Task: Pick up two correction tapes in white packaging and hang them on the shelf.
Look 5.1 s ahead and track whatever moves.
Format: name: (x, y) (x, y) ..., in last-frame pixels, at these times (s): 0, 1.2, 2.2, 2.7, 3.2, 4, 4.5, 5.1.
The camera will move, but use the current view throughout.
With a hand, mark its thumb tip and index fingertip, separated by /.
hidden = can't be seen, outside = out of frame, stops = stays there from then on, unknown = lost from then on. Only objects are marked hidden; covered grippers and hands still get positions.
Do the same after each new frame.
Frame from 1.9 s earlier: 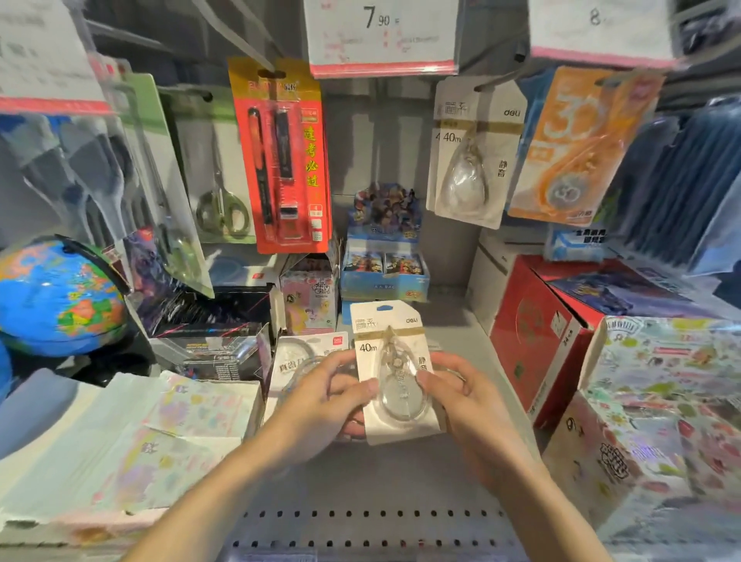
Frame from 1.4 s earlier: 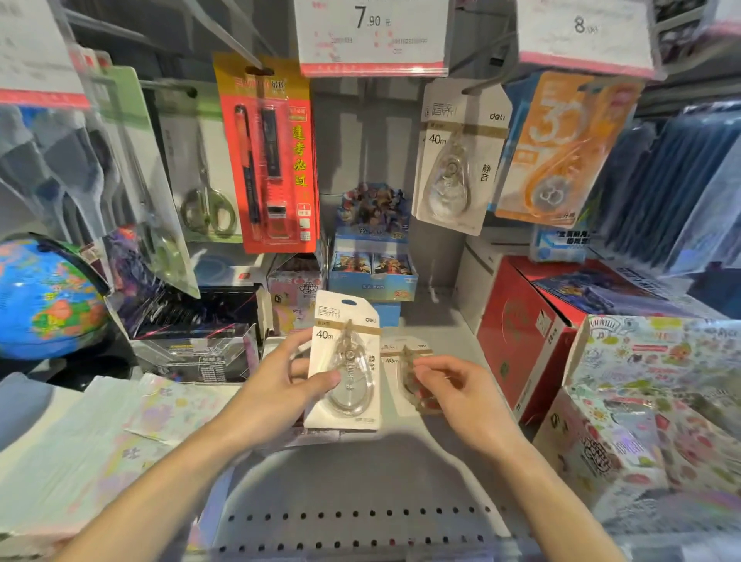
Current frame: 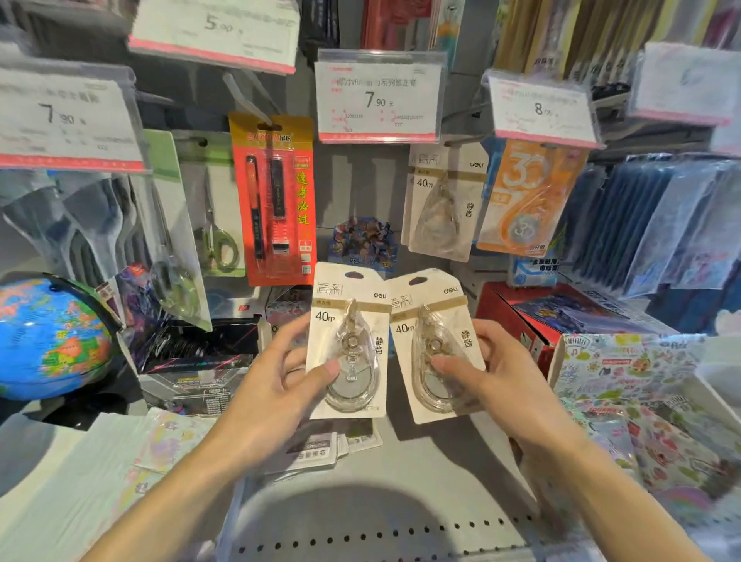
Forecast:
white 40m correction tape pack: (348, 341) (480, 188) (456, 179) (439, 210) (445, 216) (512, 256) (542, 251) (491, 228)
white 40m correction tape pack: (435, 345) (647, 221) (548, 211) (490, 200) (484, 212) (517, 193) (548, 176) (548, 176)
8.00 price tag: (542, 110) (542, 110) (525, 82) (502, 119) (502, 119) (502, 119) (530, 92) (534, 96)
left hand: (332, 369)/(322, 315) (485, 214)/(469, 125) (438, 215)/(435, 134) (429, 252)/(406, 189) (437, 253)/(409, 191) (499, 273)/(493, 229) (539, 76)/(538, 41) (527, 84)/(524, 59)
right hand: (439, 362)/(448, 333) (583, 241)/(597, 209) (517, 212)/(534, 163) (465, 205)/(487, 177) (463, 204)/(478, 177) (526, 267)/(521, 239) (562, 251)/(556, 219) (512, 211)/(511, 175)

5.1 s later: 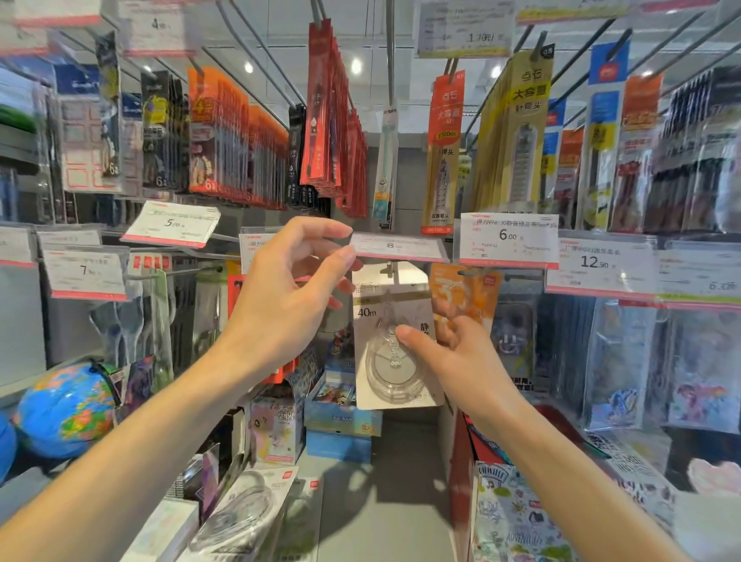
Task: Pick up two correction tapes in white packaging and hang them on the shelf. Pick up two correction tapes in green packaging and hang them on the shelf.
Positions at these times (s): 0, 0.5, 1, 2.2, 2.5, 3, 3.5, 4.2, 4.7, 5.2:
white 40m correction tape pack: (396, 345) (390, 335) (385, 324) (385, 313) stops
green correction tape pack: hidden hidden hidden hidden hidden hidden (212, 526) (253, 519) (276, 475) (218, 458)
green correction tape pack: (298, 519) (298, 519) (298, 519) (298, 519) (298, 519) (298, 519) (298, 519) (298, 519) (298, 519) (275, 519)
grey correction tape pack: (241, 512) (241, 512) (241, 512) (241, 512) (241, 512) (225, 516) (275, 512) (347, 539) (343, 548) (343, 548)
left hand: (349, 249)/(349, 233) (354, 331)/(350, 300) (369, 295)/(355, 265) (276, 413)/(281, 403) (202, 451)/(209, 439) (156, 493)/(180, 482) (214, 503)/(226, 488) (265, 515)/(273, 463) (266, 475)/(270, 426) (219, 464)/(220, 410)
right hand: (402, 332)/(419, 300) (406, 346)/(426, 290) (395, 318)/(410, 296) (403, 419)/(395, 420) (343, 468)/(335, 469) (242, 502)/(277, 511) (296, 506)/(313, 494) (367, 526)/(384, 514) (310, 474)/(303, 473) (279, 493)/(307, 502)

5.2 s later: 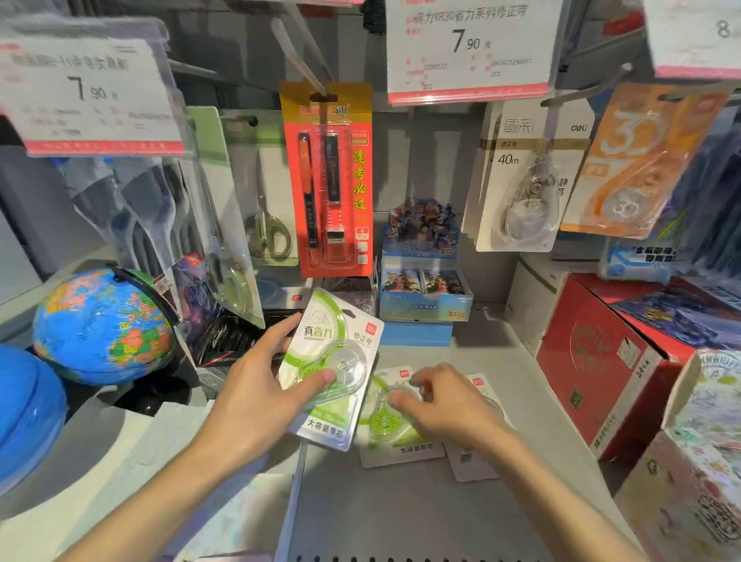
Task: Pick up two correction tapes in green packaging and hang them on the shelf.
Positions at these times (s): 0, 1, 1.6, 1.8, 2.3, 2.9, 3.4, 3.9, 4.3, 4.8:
green correction tape pack: (329, 369) (328, 380) (376, 325) (385, 275) (396, 215) (356, 163) (356, 165) (357, 218) (348, 226) (443, 236)
green correction tape pack: (396, 417) (418, 385) (517, 360) (582, 316) (631, 243) (520, 167) (502, 156) (480, 171) (439, 179) hidden
7.90 price tag: (472, 44) (472, 44) (472, 44) (472, 44) (472, 44) outside (458, 6) (472, 42) stops
left hand: (334, 375)/(312, 314) (332, 394)/(306, 338) (369, 353)/(350, 291) (382, 305)/(355, 239) (405, 254)/(344, 165) (362, 214)/(292, 101) (360, 215)/(296, 106) (354, 248)/(316, 188) (345, 246)/(315, 207) (429, 251)/(419, 192)
right hand: (389, 392)/(413, 394) (398, 388)/(442, 352) (506, 344)/(540, 304) (561, 296)/(587, 238) (590, 245)/(606, 185) (494, 165)/(517, 127) (483, 139)/(502, 99) (471, 127)/(516, 74) (451, 149)/(458, 141) (489, 224)/(476, 216)

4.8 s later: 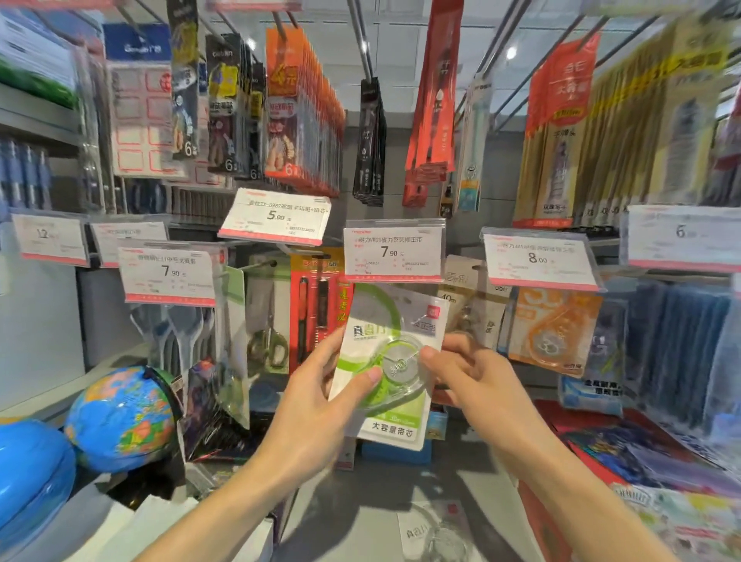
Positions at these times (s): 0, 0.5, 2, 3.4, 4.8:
green correction tape pack: (389, 364) (442, 353) (403, 320) (394, 307) (394, 307)
grey correction tape pack: (438, 535) (438, 535) (438, 535) (438, 535) (425, 510)
left hand: (375, 375)/(370, 331) (360, 296)/(352, 275) (389, 323)/(376, 274) (362, 430)/(358, 406) (399, 505)/(384, 461)
right hand: (425, 356)/(418, 349) (463, 354)/(475, 331) (431, 298)/(448, 271) (494, 427)/(490, 414) (444, 516)/(451, 481)

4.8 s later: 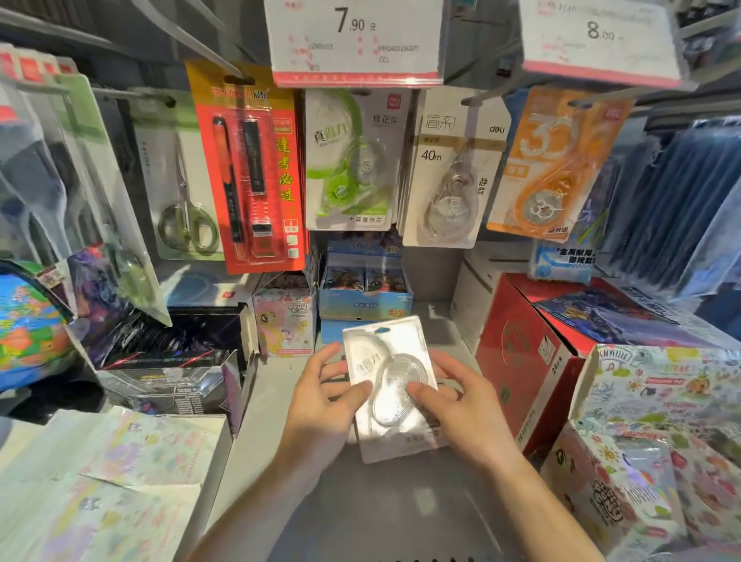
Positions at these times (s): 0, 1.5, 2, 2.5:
grey correction tape pack: (394, 388) (411, 163) (384, 153) (368, 161)
7.90 price tag: (355, 32) outside outside (347, 36)
left hand: (366, 386)/(347, 345) (309, 56)/outside (295, 77)/(282, 4) (322, 170)/(287, 86)
right hand: (411, 390)/(419, 358) (421, 182)/(461, 166) (403, 164)/(436, 116) (392, 156)/(429, 102)

